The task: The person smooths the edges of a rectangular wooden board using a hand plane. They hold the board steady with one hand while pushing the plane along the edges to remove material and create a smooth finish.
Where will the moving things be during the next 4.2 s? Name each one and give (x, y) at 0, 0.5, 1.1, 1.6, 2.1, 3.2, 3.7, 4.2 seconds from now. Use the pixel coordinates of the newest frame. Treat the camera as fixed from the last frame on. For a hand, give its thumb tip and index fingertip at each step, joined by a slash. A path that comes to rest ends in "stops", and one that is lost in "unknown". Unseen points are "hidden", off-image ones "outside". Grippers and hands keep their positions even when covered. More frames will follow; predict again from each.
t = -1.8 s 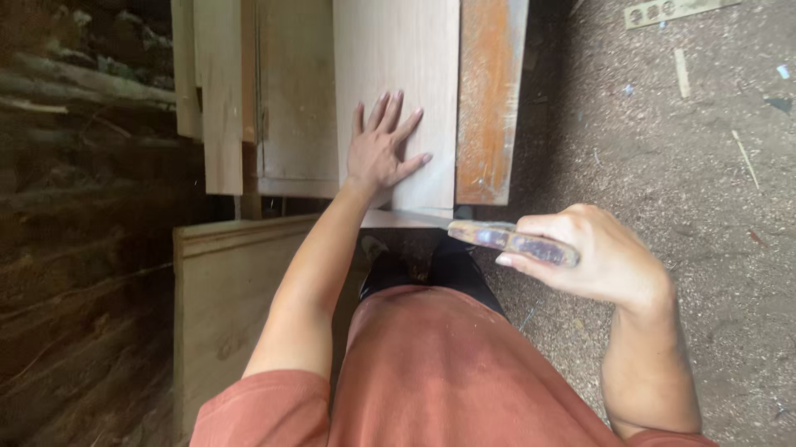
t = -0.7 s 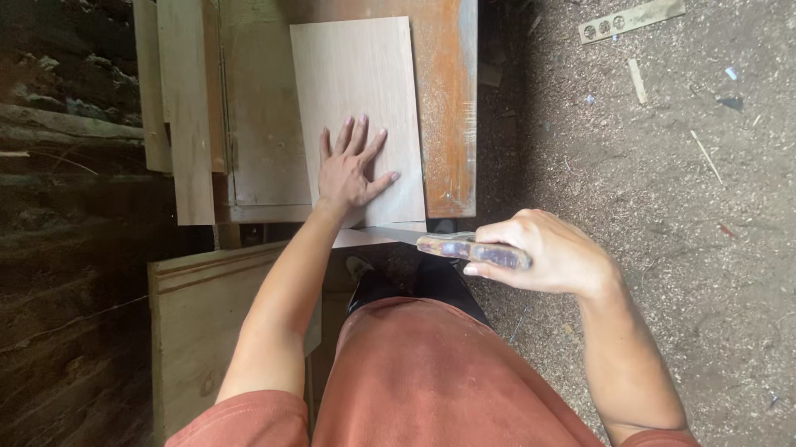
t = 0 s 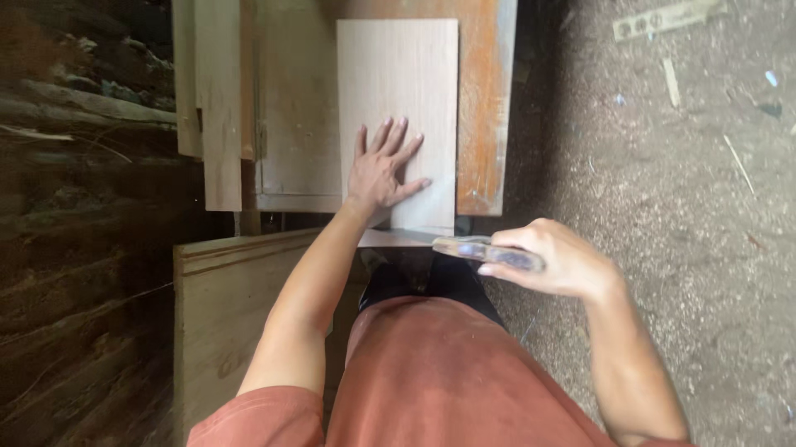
hand saw with worn handle: (450, 247) (452, 246) (421, 239) (491, 257) (414, 236) (432, 238) (455, 244) (468, 248)
left hand: (429, 183)/(420, 135) (434, 180)/(422, 132) (432, 180)/(422, 131) (433, 182)/(424, 134) (431, 184)/(424, 135) (435, 184)/(427, 133) (441, 192)/(431, 139) (443, 191)/(435, 135)
right hand: (484, 273)/(498, 265) (481, 269)/(486, 263) (444, 259)/(461, 256) (532, 295)/(548, 285) (432, 257)/(439, 249) (460, 259)/(471, 253) (492, 267)/(498, 259) (505, 264)/(514, 264)

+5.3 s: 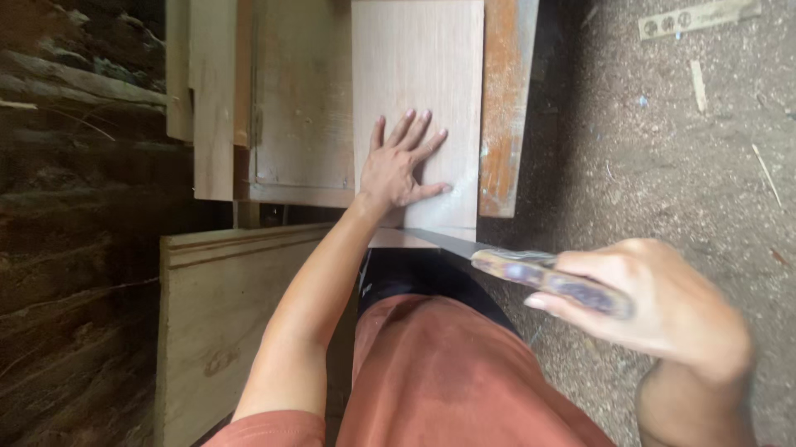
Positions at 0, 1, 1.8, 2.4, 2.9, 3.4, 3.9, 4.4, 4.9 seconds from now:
hand saw with worn handle: (495, 263) (521, 271) (436, 239) (481, 246) (528, 261) (470, 256) (425, 239) (480, 252) (454, 240)
pale rectangular wooden board: (417, 122) (416, 120) (417, 119) (419, 116) (419, 116) (419, 125) (418, 121) (437, 122) (436, 123)
left hand: (451, 192)/(444, 132) (452, 193)/(445, 131) (455, 190)/(446, 128) (457, 188)/(446, 126) (456, 190)/(447, 129) (453, 200)/(447, 137) (454, 197)/(447, 134) (469, 199)/(466, 137) (469, 203)/(466, 138)
right hand: (534, 301)/(547, 296) (581, 326)/(597, 319) (456, 262)/(466, 251) (517, 272)/(532, 271) (574, 297)/(580, 296) (494, 287)/(506, 273) (435, 260)/(454, 257) (503, 282)/(517, 268) (473, 262)/(491, 261)

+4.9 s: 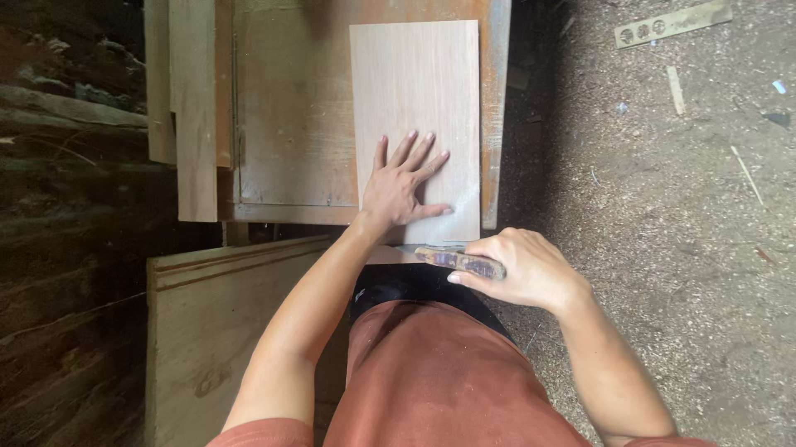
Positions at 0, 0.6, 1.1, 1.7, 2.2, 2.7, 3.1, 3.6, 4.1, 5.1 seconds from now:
hand saw with worn handle: (435, 256) (451, 254) (479, 277) (517, 280) (470, 271) (436, 257) (527, 272) (487, 288) (422, 255) (507, 276)
right hand: (454, 278)/(472, 276) (472, 277)/(484, 270) (507, 312)/(519, 306) (553, 320)/(581, 327) (492, 300)/(509, 291) (446, 275)/(472, 268) (573, 309)/(585, 313) (515, 319)/(530, 317) (433, 275)/(442, 266) (544, 312)/(554, 310)

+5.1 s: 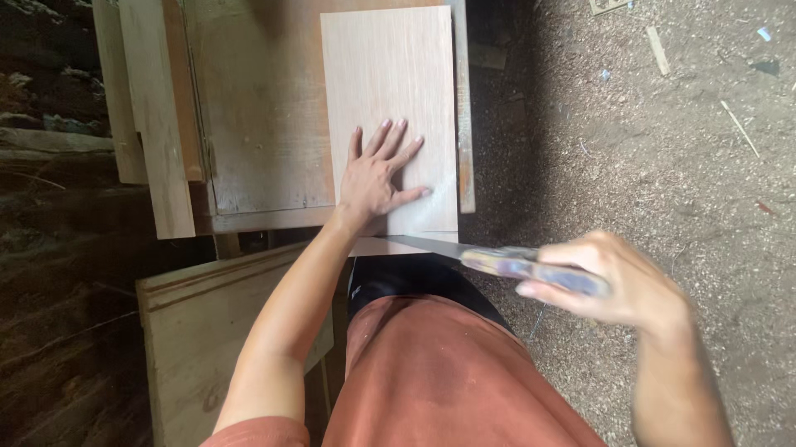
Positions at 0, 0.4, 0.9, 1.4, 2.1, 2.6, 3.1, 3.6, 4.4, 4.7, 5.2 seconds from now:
hand saw with worn handle: (483, 260) (417, 243) (435, 240) (465, 256) (426, 252) (433, 242) (515, 255) (469, 264) (438, 256) (430, 256) (417, 251)
right hand: (522, 291)/(533, 288) (439, 267)/(453, 257) (465, 263)/(491, 262) (507, 288)/(512, 283) (455, 278)/(456, 267) (462, 269)/(470, 261) (565, 286)/(570, 285) (507, 295)/(510, 292) (463, 281)/(469, 274) (448, 284)/(473, 279) (437, 271)/(454, 271)

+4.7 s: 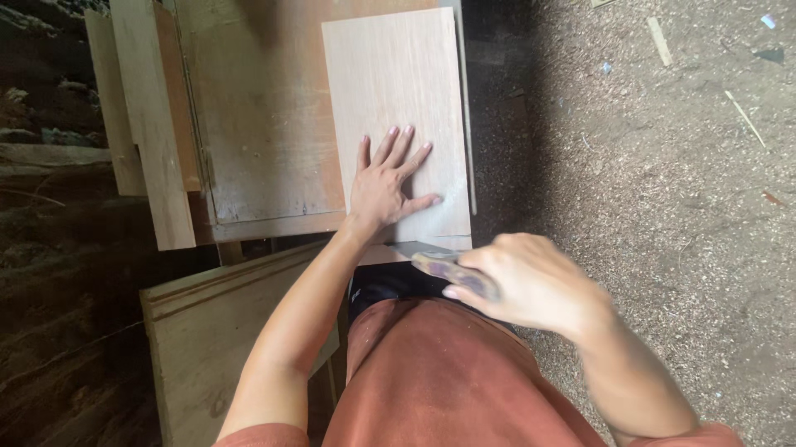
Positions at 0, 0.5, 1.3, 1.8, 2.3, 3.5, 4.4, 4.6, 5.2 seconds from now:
hand saw with worn handle: (433, 263) (419, 259) (432, 257) (456, 267) (463, 268) (483, 256) (462, 264) (470, 266) (478, 264)
right hand: (451, 292)/(476, 286) (440, 279)/(457, 278) (456, 276)/(479, 275) (498, 296)/(510, 295) (502, 300)/(514, 289) (524, 284)/(535, 272) (491, 293)/(513, 288) (498, 292)/(507, 281) (517, 295)/(518, 282)

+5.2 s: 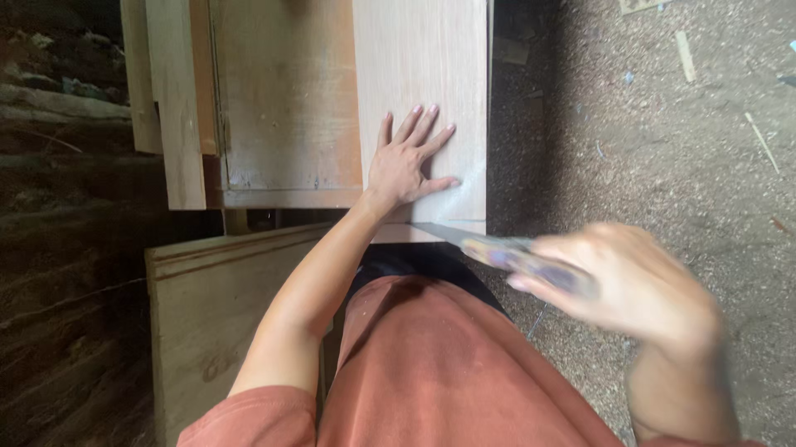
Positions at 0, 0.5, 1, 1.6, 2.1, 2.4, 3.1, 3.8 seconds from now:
hand saw with worn handle: (488, 252) (491, 252) (439, 237) (439, 232) (529, 254) (511, 259) (529, 247) (425, 233)
right hand: (523, 285)/(525, 274) (526, 287)/(535, 276) (462, 263)/(471, 255) (457, 253)/(472, 251) (579, 300)/(588, 290) (556, 302)/(563, 295) (576, 279)/(592, 284) (437, 257)/(453, 254)

